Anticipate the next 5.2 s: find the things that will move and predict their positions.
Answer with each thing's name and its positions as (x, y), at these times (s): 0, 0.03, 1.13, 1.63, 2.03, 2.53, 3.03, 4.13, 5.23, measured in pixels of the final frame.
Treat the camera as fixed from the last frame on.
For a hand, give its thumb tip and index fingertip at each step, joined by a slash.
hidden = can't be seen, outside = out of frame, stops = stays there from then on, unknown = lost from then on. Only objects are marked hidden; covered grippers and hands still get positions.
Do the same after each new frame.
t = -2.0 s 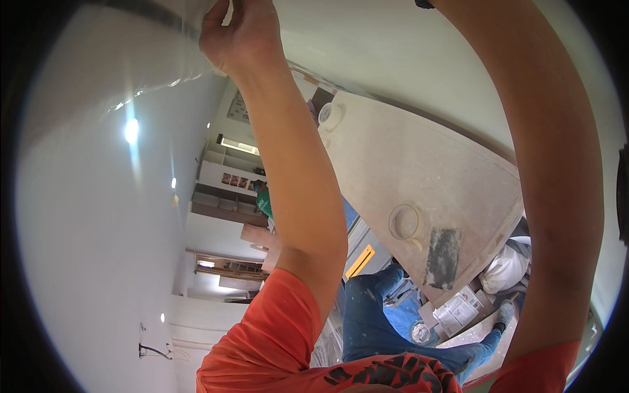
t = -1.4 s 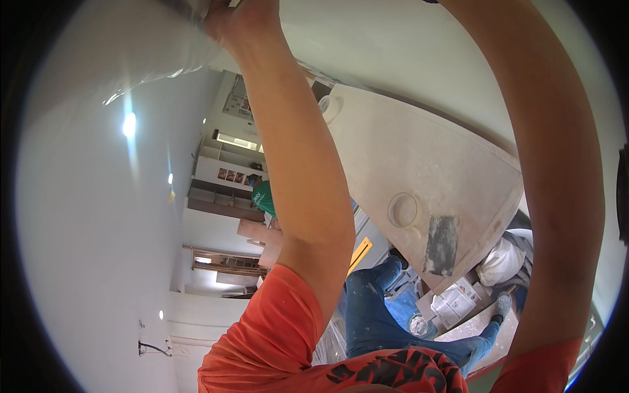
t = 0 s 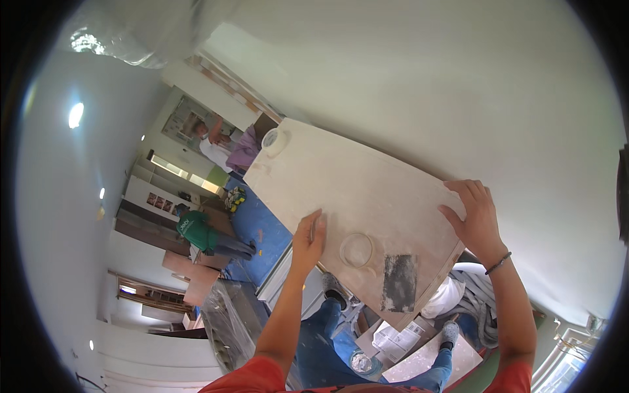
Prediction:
dark worn sandpaper sheet: (399, 283) (399, 283) (399, 283) (399, 283) (399, 283) (399, 283) (399, 283) (404, 281) (233, 44)
left hand: (319, 221)/(317, 210) (320, 222)/(319, 212) (319, 228)/(322, 218) (324, 229)/(323, 216) (328, 229)/(325, 216) (330, 230)/(327, 218) (329, 228)/(326, 215) (413, 312)/(386, 276) (245, 53)/(230, 43)
right hand: (443, 203)/(449, 180) (446, 205)/(452, 181) (443, 199)/(458, 182) (374, 165)/(373, 125) outside (219, 21)/outside (284, 92)/(281, 81) (394, 152)/(404, 146) (390, 154)/(402, 151)

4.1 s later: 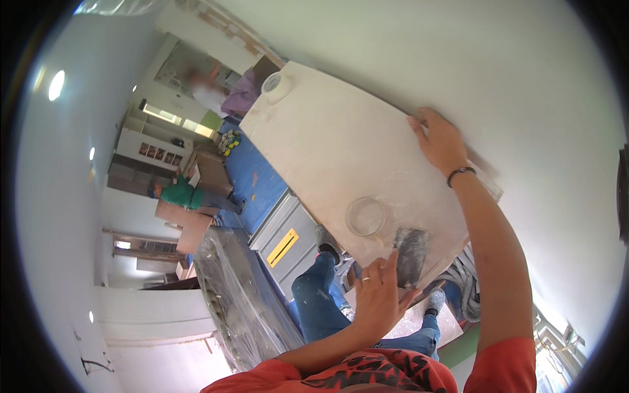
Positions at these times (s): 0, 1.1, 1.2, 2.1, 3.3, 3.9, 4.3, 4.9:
dark worn sandpaper sheet: (410, 257) outside outside hidden outside outside outside outside
left hand: (413, 289)/(391, 250) outside outside outside outside outside outside outside
right hand: (413, 117)/(423, 112) (408, 119)/(420, 116) (408, 121)/(418, 116) (403, 123)/(418, 118) stops

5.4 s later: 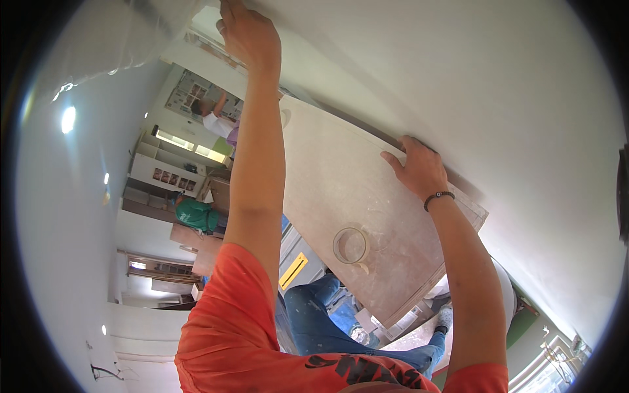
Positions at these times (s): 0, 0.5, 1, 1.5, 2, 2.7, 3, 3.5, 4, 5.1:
dark worn sandpaper sheet: (234, 13) (228, 5) (229, 0) outside outside outside outside (240, 27) hidden (313, 13)
left hand: (247, 11)/outside (251, 32)/(229, 14) (245, 2)/outside outside (210, 18)/outside (234, 15)/outside (243, 18)/outside (243, 8)/outside (283, 17)/outside (370, 36)/outside

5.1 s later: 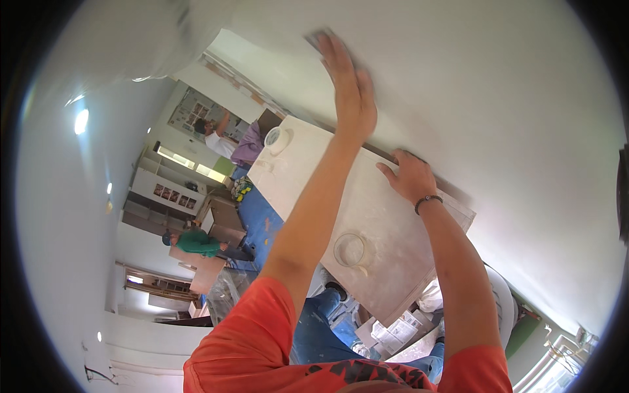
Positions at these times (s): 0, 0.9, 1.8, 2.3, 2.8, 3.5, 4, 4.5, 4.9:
dark worn sandpaper sheet: (318, 43) (381, 78) (413, 158) (399, 209) (481, 172) hidden hidden (353, 224) (400, 249)
left hand: (364, 63)/(328, 29) (428, 111)/(406, 65) (405, 198)/(408, 163) (405, 220)/(388, 189) (521, 174)/(485, 146) (336, 62)/(327, 66) (292, 53)/(312, 53) (309, 223)/(338, 198) (413, 275)/(412, 247)
right hand: (382, 165)/(396, 159) (431, 201)/(442, 189) (439, 196)/(448, 184) (452, 195)/(457, 189) (483, 378)/(487, 375) (489, 389)/(490, 388) outside/(501, 392) (494, 369)/(494, 367) (500, 355)/(501, 353)

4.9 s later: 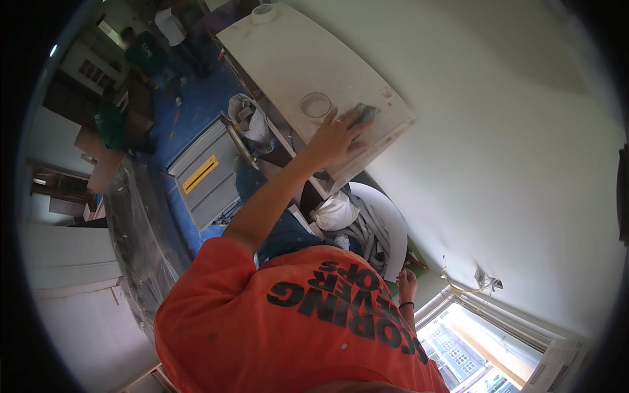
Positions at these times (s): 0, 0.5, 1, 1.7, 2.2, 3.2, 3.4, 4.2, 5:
dark worn sandpaper sheet: (361, 117) (354, 132) (354, 132) (354, 132) (354, 132) (354, 132) (354, 132) (354, 132) hidden
left hand: (365, 142)/(371, 119) (255, 180)/(239, 168) (258, 231)/(246, 224) (279, 293)/(270, 289) (304, 333)/(306, 333) (301, 327)/(308, 325) (306, 330)/(309, 330) (304, 344)/(307, 345) (306, 353)/(313, 351)
right hand: (403, 271)/(402, 270) (374, 278)/(373, 278) (380, 206)/(381, 198) (335, 108)/(332, 104) (313, 130)/(310, 116) (328, 283)/(335, 276) (333, 273)/(339, 268) (335, 245)/(341, 243) (275, 264)/(278, 260)

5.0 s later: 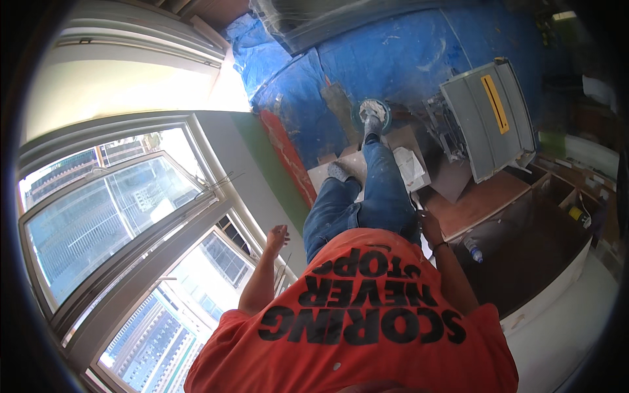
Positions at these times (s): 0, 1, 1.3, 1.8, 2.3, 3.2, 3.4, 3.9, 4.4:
plaster-stained metal scraper blade: hidden hidden hidden hidden (372, 115) (367, 117) (370, 106) (406, 35) (451, 16)
dark metal scraper blade: hidden hidden hidden hidden hidden hidden hidden (394, 32) (442, 4)
left hand: (286, 224)/(286, 225) (287, 116)/(285, 117) (288, 14)/(289, 8) (289, 60)/(287, 60) (274, 36)/(274, 37) (279, 44)/(278, 44) (302, 40)/(301, 40) (399, 26)/(398, 32) outside/(439, 1)
right hand: (417, 215)/(415, 212) (421, 89)/(418, 92) (421, 99)/(418, 104) (330, 123)/(331, 123) (362, 115)/(367, 123) (363, 121)/(366, 129) (366, 112)/(367, 115) (408, 38)/(411, 38) (459, 24)/(455, 24)

